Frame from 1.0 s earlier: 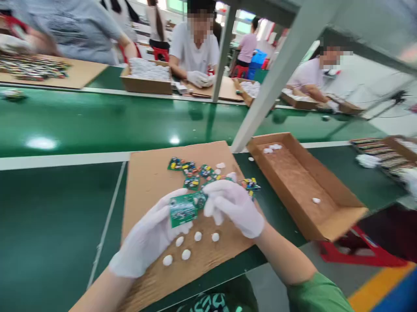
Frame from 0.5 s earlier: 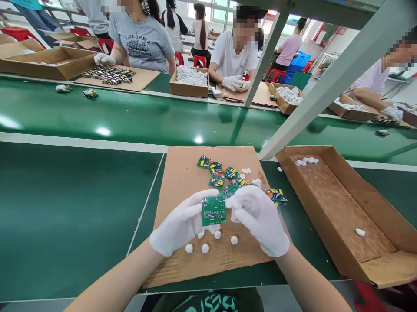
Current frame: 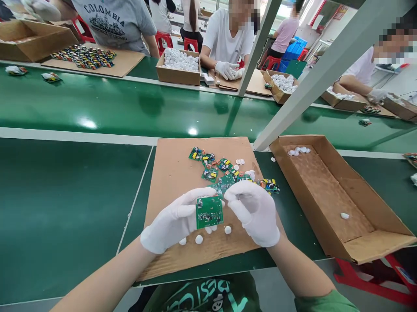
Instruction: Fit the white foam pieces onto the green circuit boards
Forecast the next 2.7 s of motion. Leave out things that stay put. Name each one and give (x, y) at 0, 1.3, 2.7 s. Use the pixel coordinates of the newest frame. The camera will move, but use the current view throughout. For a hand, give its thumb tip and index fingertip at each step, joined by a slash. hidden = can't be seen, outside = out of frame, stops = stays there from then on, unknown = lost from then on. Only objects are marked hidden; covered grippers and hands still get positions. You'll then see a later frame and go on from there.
left hand: (197, 206)/(215, 194) (205, 202)/(214, 187) (205, 213)/(214, 196)
right hand: (232, 199)/(230, 194) (225, 197)/(220, 199) (213, 212)/(214, 192)

